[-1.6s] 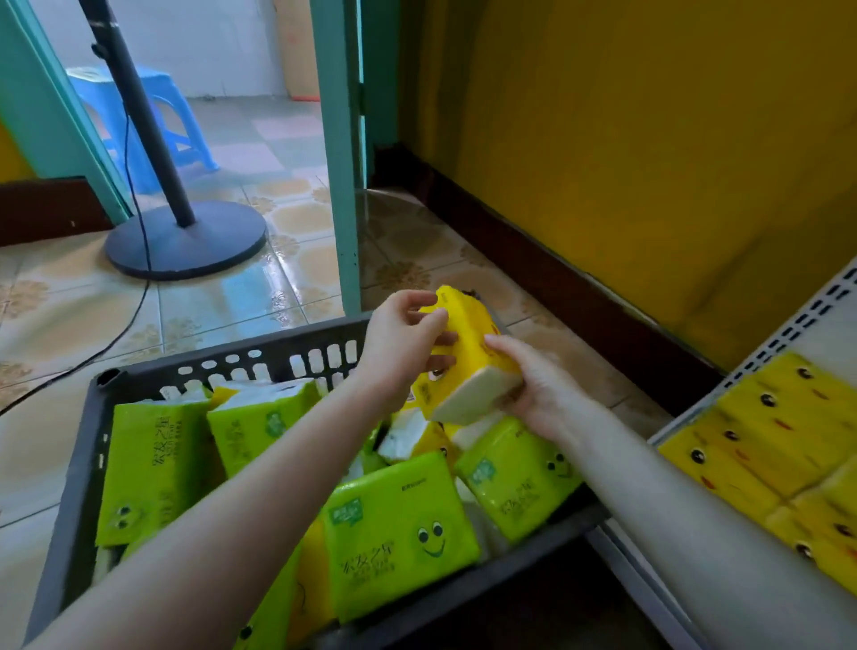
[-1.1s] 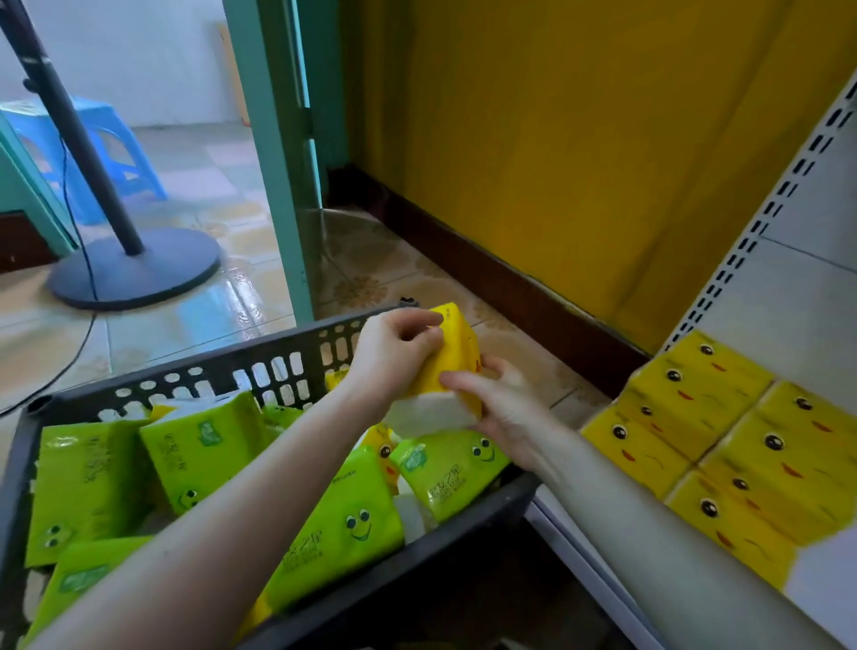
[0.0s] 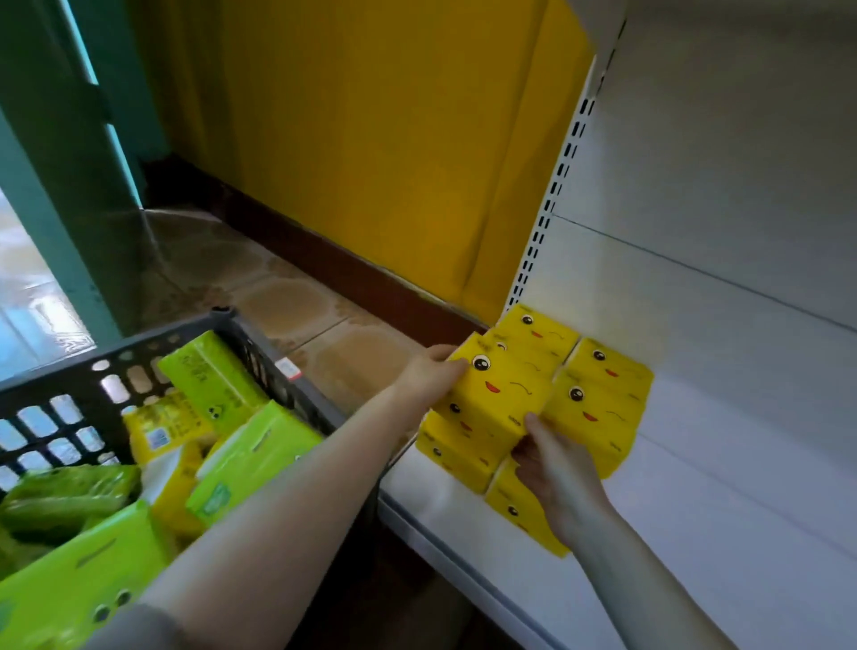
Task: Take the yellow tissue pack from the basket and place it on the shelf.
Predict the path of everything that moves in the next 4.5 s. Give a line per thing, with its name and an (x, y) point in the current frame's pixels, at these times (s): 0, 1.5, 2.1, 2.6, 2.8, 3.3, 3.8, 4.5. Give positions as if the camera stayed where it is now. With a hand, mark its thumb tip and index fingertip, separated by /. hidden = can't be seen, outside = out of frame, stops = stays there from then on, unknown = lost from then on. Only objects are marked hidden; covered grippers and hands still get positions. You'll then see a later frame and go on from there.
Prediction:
yellow tissue pack: (495, 393) (472, 409) stops
yellow tissue pack: (174, 485) (174, 485) (166, 490) (131, 383) (140, 360) (320, 367) (598, 455) (564, 471)
left hand: (467, 356)/(466, 349) (143, 437)/(131, 457) (148, 446)/(146, 487) (63, 383)/(30, 359) (59, 330)/(86, 343) (272, 321)/(278, 331) (560, 429)/(546, 431) (530, 466)/(530, 473)
right hand: (524, 410)/(521, 408) (172, 410)/(165, 436) (164, 460)/(155, 476) (184, 327)/(202, 322) (192, 314)/(186, 335) (333, 379)/(343, 352) (634, 471)/(622, 460) (604, 483)/(592, 479)

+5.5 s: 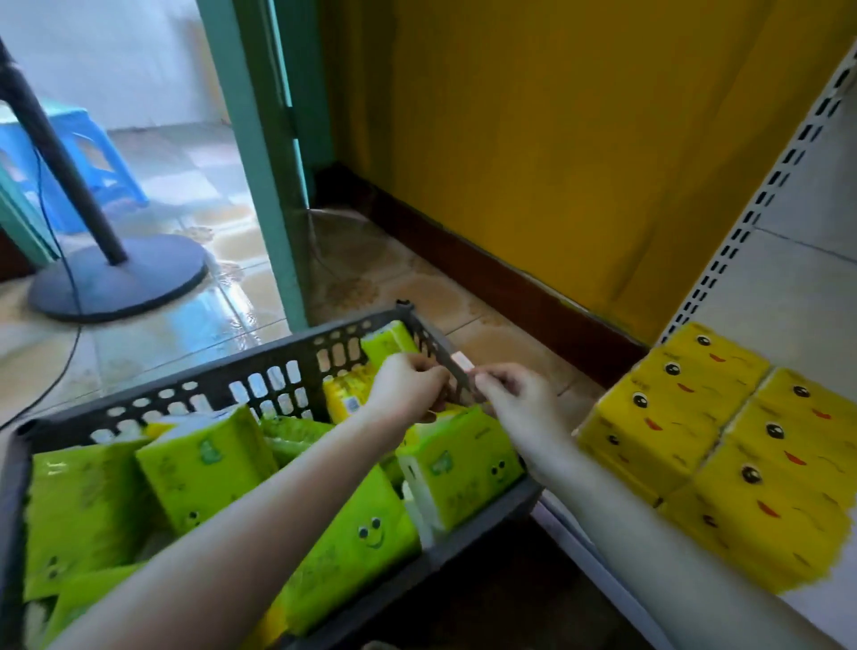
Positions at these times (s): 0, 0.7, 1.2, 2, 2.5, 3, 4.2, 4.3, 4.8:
yellow tissue pack: (435, 420) (417, 430) (389, 400) (513, 402) (787, 517) outside outside stops
left hand: (443, 370)/(450, 383) (421, 417)/(407, 424) (409, 378)/(394, 391) (485, 350)/(476, 357) (783, 456)/(697, 429) outside outside outside (643, 468)/(647, 456)
right hand: (477, 372)/(468, 382) (407, 433)/(436, 428) (380, 419)/(392, 371) (551, 402)/(538, 397) outside/(821, 471) outside outside outside (652, 408)/(631, 426)

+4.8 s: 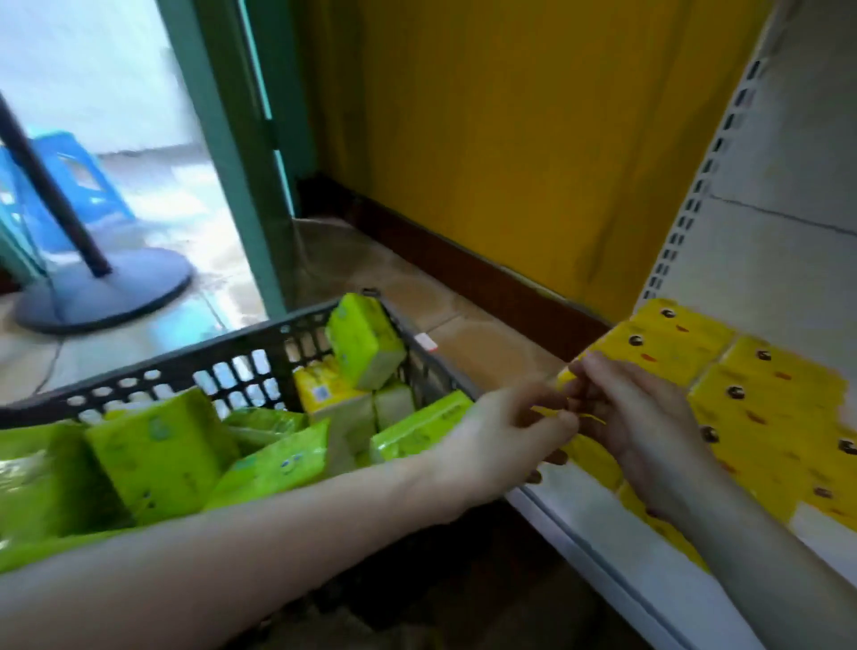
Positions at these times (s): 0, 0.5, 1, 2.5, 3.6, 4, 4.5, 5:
yellow tissue pack: (331, 395) (336, 397) (336, 396) (548, 359) outside outside outside outside
left hand: (576, 412)/(583, 403) (280, 392)/(287, 392) (332, 377)/(313, 396) (513, 314)/(521, 319) outside outside outside (839, 450)/(843, 455)
right hand: (582, 352)/(566, 374) (340, 390)/(340, 389) (349, 404)/(343, 379) (609, 326)/(594, 323) outside outside outside (836, 446)/(815, 443)

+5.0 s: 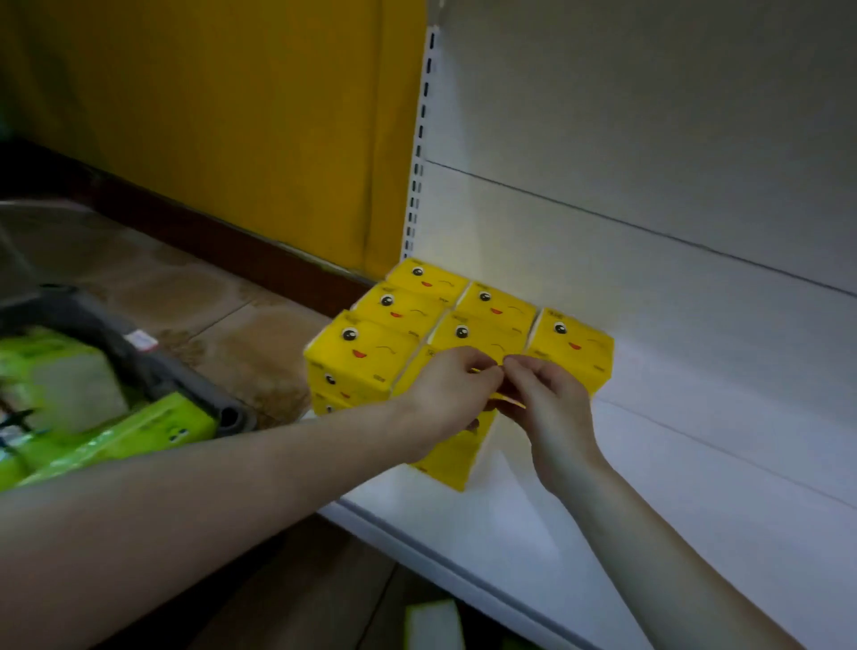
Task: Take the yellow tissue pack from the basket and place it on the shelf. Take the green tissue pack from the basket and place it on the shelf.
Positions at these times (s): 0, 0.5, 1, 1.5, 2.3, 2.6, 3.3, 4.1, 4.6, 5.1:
left hand: (498, 364)/(506, 367) outside outside outside outside unknown
right hand: (504, 361)/(493, 362) outside outside outside outside unknown

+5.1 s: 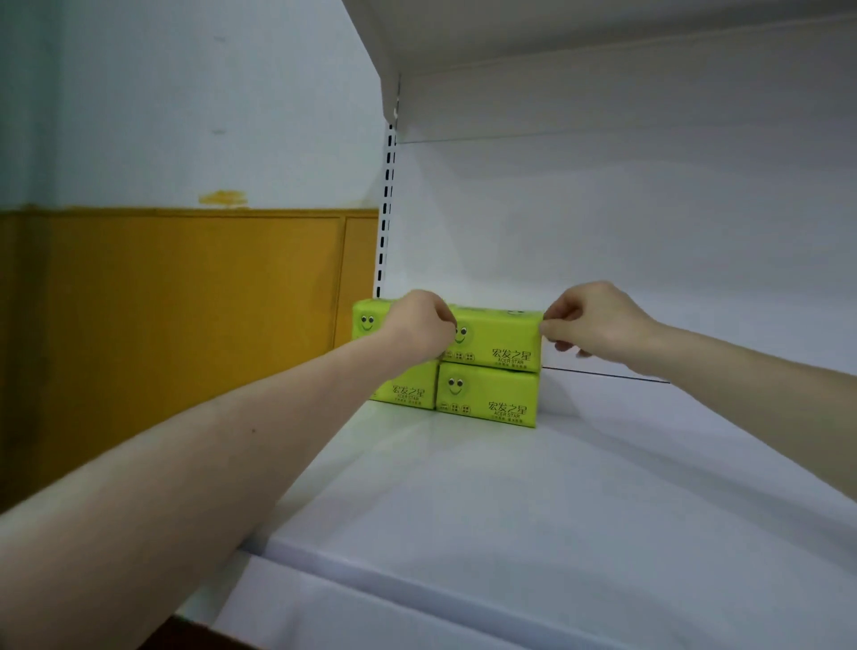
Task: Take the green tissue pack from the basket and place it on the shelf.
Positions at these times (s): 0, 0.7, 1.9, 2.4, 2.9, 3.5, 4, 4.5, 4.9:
green tissue pack: hidden hidden hidden outside (139, 269) (633, 423) (601, 404) stops
left hand: (442, 323)/(456, 328) outside unknown
right hand: (538, 329)/(542, 331) outside unknown

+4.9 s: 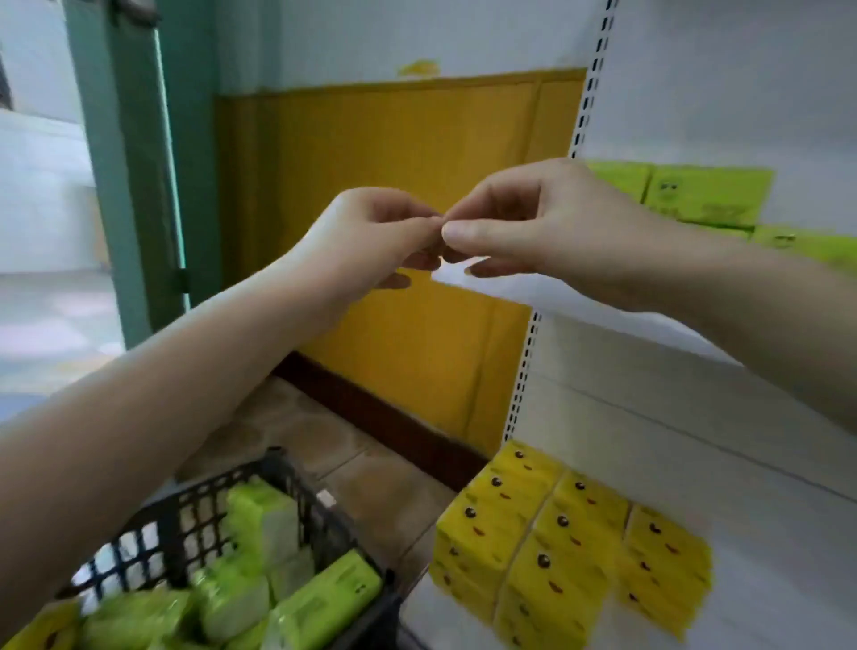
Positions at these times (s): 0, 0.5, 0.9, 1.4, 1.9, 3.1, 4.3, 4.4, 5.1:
green tissue pack: (321, 603) (321, 603) (319, 599) (257, 495) (224, 418) (853, 204) (838, 202) stops
left hand: (451, 219)/(459, 229) (293, 586)/(274, 563) (287, 632)/(283, 581) (193, 489)/(191, 476) (118, 400)/(165, 417) (804, 199)/(792, 200) (737, 185)/(755, 186) (735, 183)/(752, 184) (730, 180)/(755, 186)
right hand: (438, 231)/(432, 234) (305, 540)/(318, 541) (335, 520)/(353, 532) (317, 421)/(310, 444) (244, 391)/(273, 369) outside outside outside outside

